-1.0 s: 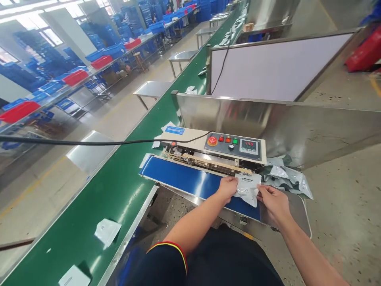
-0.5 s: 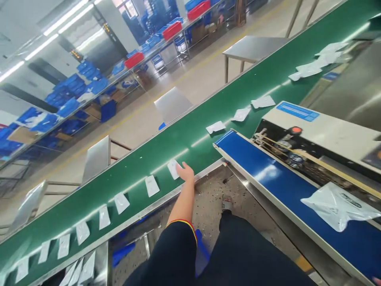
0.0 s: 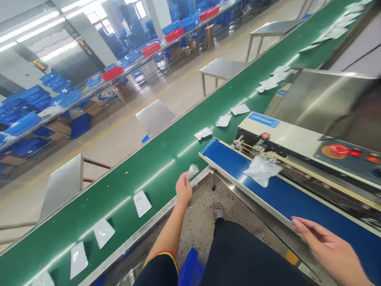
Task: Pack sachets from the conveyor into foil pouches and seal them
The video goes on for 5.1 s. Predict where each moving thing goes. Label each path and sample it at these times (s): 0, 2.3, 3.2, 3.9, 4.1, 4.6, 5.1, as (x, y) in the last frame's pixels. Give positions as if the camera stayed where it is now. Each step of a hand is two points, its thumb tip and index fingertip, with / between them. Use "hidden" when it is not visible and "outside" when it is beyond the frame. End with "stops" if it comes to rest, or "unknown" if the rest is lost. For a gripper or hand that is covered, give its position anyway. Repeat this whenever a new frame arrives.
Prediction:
silver foil pouch: (192, 171) (257, 167) (257, 167) hidden hidden hidden hidden
silver foil pouch: (142, 203) (179, 174) outside outside stops
silver foil pouch: hidden hidden hidden outside outside outside (332, 197)
left hand: (187, 175)/(190, 173) (176, 180)/(177, 178) outside/(373, 236) outside outside (378, 214)/(354, 222) (355, 214)/(337, 213)

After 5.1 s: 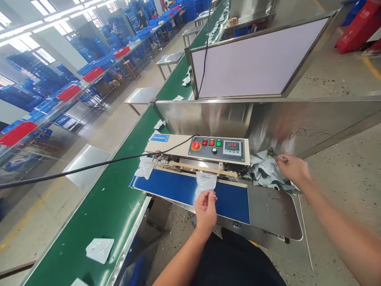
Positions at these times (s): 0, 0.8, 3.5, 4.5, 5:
silver foil pouch: (273, 161) (251, 197) hidden hidden hidden
silver foil pouch: hidden hidden (131, 197) (250, 193) (219, 187)
silver foil pouch: hidden hidden (117, 222) (117, 222) (124, 208)
left hand: (212, 191)/(214, 192) (244, 184)/(240, 197) (123, 207)/(127, 201) (238, 181)/(238, 187) (126, 204)/(126, 201)
right hand: (277, 159)/(276, 160) (265, 196)/(264, 203) unknown

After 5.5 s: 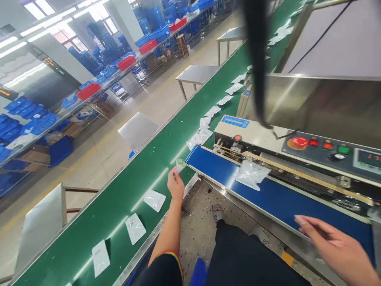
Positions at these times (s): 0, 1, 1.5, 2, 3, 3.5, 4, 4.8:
silver foil pouch: (180, 165) (335, 212) (285, 190) (285, 190) (285, 190) hidden hidden hidden
silver foil pouch: (154, 200) (154, 200) (175, 185) (195, 171) (294, 194) stops
silver foil pouch: (135, 228) (135, 228) (135, 228) (135, 228) (135, 228) (165, 189) (303, 212) outside
left hand: (175, 170)/(176, 167) (326, 192)/(318, 195) unknown
right hand: (296, 218)/(297, 221) (362, 207)/(365, 213) unknown

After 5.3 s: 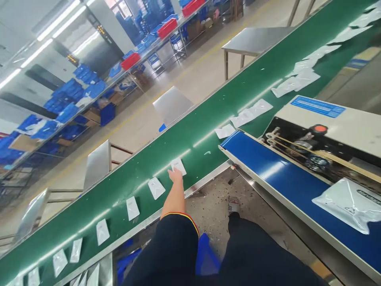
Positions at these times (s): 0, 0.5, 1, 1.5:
silver foil pouch: (178, 167) (204, 165) hidden hidden
left hand: (176, 166)/(171, 165) (197, 163)/(198, 161) (346, 207)/(339, 204) outside

